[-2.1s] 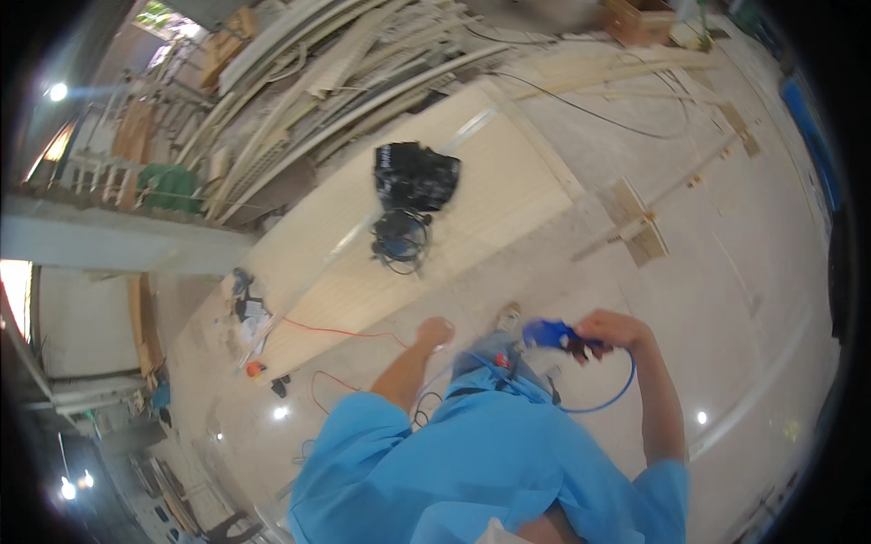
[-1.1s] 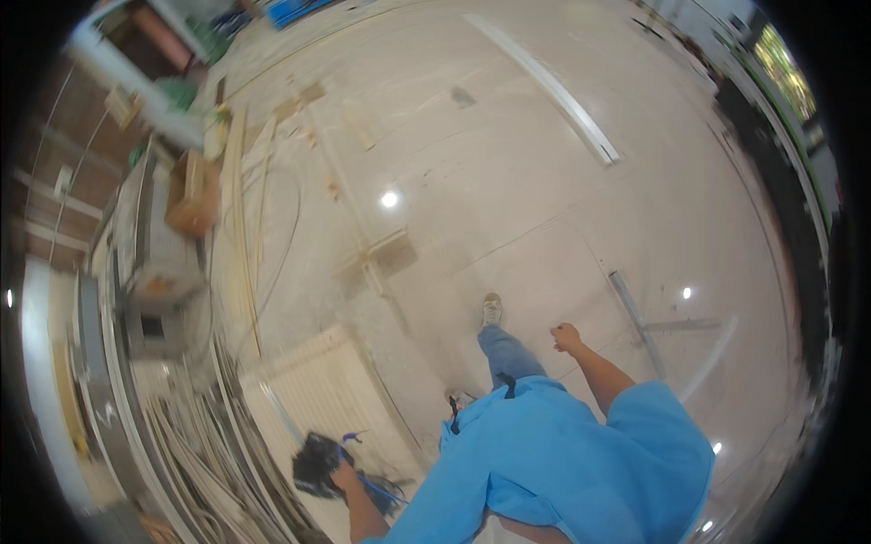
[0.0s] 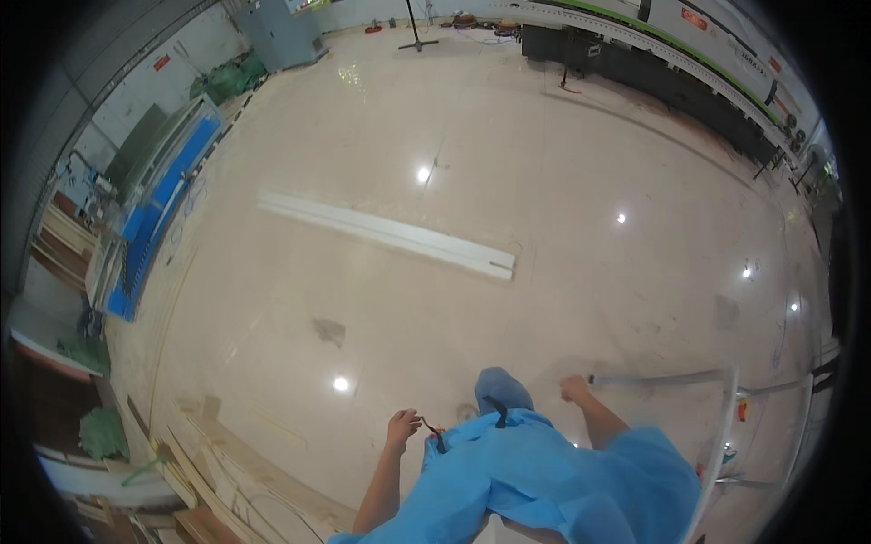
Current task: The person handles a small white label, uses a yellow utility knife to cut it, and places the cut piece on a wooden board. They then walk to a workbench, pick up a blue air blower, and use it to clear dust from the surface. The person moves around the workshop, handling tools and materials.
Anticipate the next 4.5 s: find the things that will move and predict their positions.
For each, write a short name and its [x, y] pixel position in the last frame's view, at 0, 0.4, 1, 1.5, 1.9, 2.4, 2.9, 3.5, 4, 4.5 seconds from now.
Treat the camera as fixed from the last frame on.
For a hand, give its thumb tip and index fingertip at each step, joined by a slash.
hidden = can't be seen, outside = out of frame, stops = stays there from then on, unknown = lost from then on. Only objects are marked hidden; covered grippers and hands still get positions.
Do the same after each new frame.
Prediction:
left hand: [410, 410]/[414, 412] [368, 303]/[373, 310] [352, 283]/[355, 287] [333, 219]/[337, 223] [392, 200]/[396, 205] [488, 155]/[490, 158] [340, 210]/[344, 217] [357, 256]/[363, 259] [324, 267]/[332, 268] [364, 274]/[370, 270]
right hand: [559, 389]/[563, 392] [510, 304]/[516, 312] [368, 168]/[372, 173] [334, 170]/[339, 171] [319, 165]/[324, 166] [317, 172]/[320, 174] [345, 147]/[350, 146] [256, 208]/[262, 210] [260, 220]/[266, 219] [235, 237]/[241, 238]

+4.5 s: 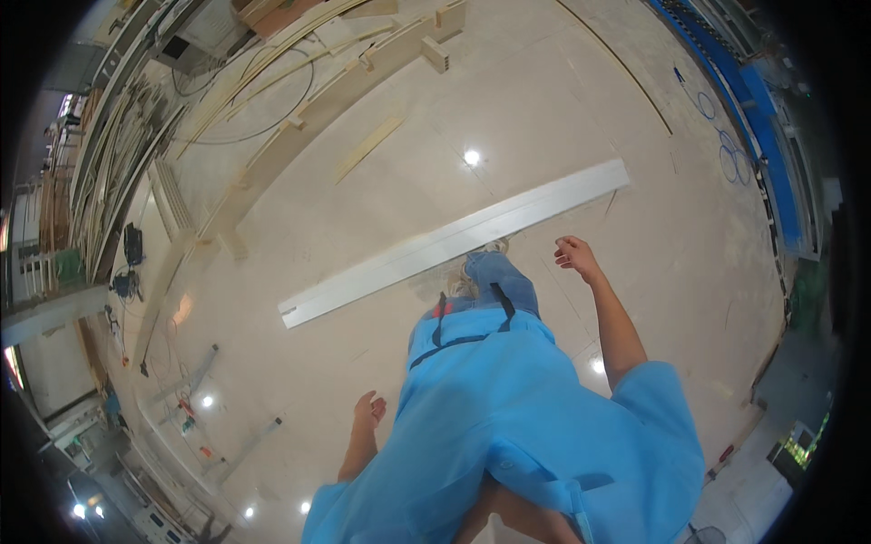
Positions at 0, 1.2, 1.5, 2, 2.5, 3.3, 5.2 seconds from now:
left hand: [367, 385]/[372, 387] [312, 340]/[315, 340] [312, 338]/[318, 339] [308, 102]/[316, 99] [298, 303]/[299, 303] [281, 297]/[286, 297] unknown
right hand: [563, 243]/[559, 247] [442, 138]/[444, 144] [466, 201]/[470, 208] [495, 302]/[499, 304] [436, 158]/[442, 163] [435, 237]/[436, 229] [665, 352]/[660, 351]

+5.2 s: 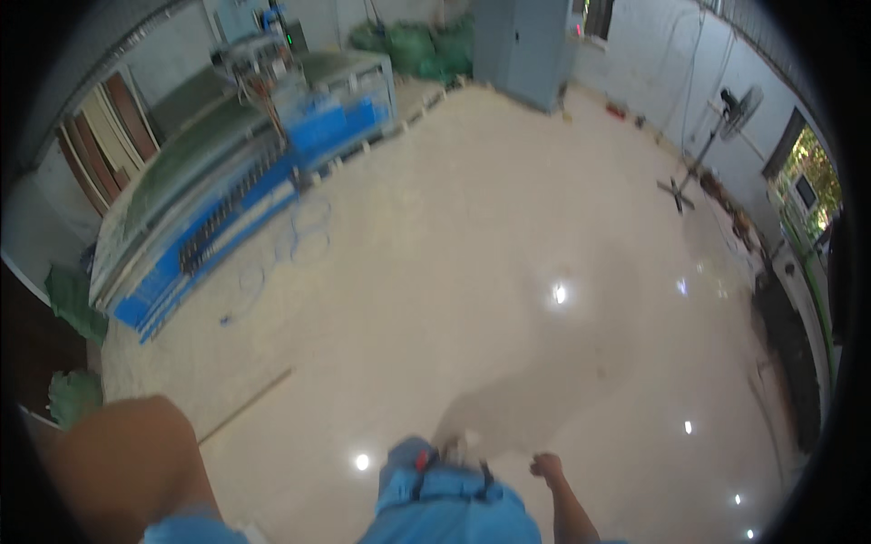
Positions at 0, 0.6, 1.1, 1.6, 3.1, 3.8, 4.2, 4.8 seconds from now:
right hand: [532, 456]/[531, 459] [538, 322]/[538, 326] [564, 205]/[564, 210] [509, 137]/[509, 144] [403, 83]/[404, 85] [369, 72]/[367, 70] stops

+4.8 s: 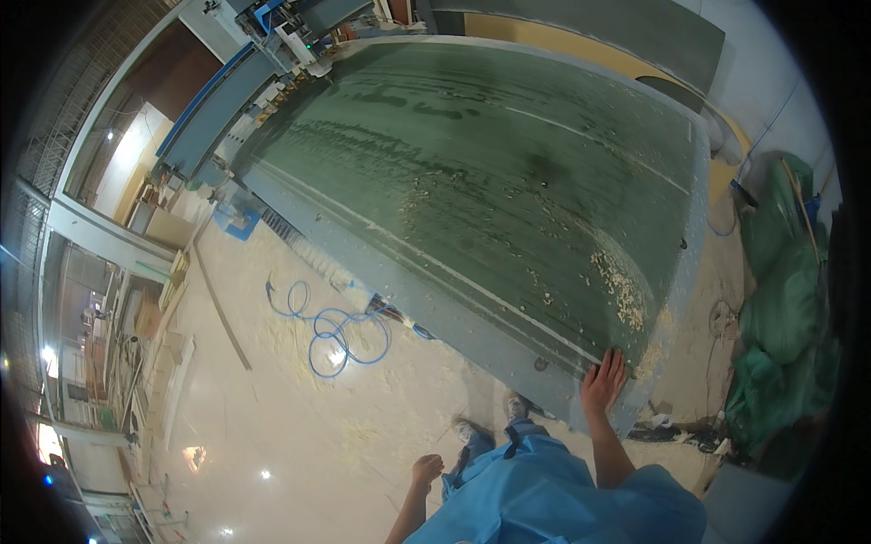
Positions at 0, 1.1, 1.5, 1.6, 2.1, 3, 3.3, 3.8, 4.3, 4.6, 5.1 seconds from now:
left hand: [439, 456]/[440, 456] [437, 459]/[439, 458] [439, 455]/[439, 453] [439, 454]/[439, 452] [439, 455]/[439, 453] [439, 452]/[438, 449] [437, 453]/[437, 451] [438, 453]/[437, 450] [454, 466]/[452, 463] [445, 473]/[443, 469] [477, 516]/[479, 513]
right hand: [595, 367]/[611, 350] [597, 365]/[612, 350] [597, 365]/[612, 349] [597, 365]/[613, 349] [597, 366]/[613, 350] [597, 366]/[613, 350] [597, 366]/[612, 351] [596, 366]/[611, 350] [596, 379]/[606, 360] [571, 426]/[570, 413] [591, 481]/[592, 476]

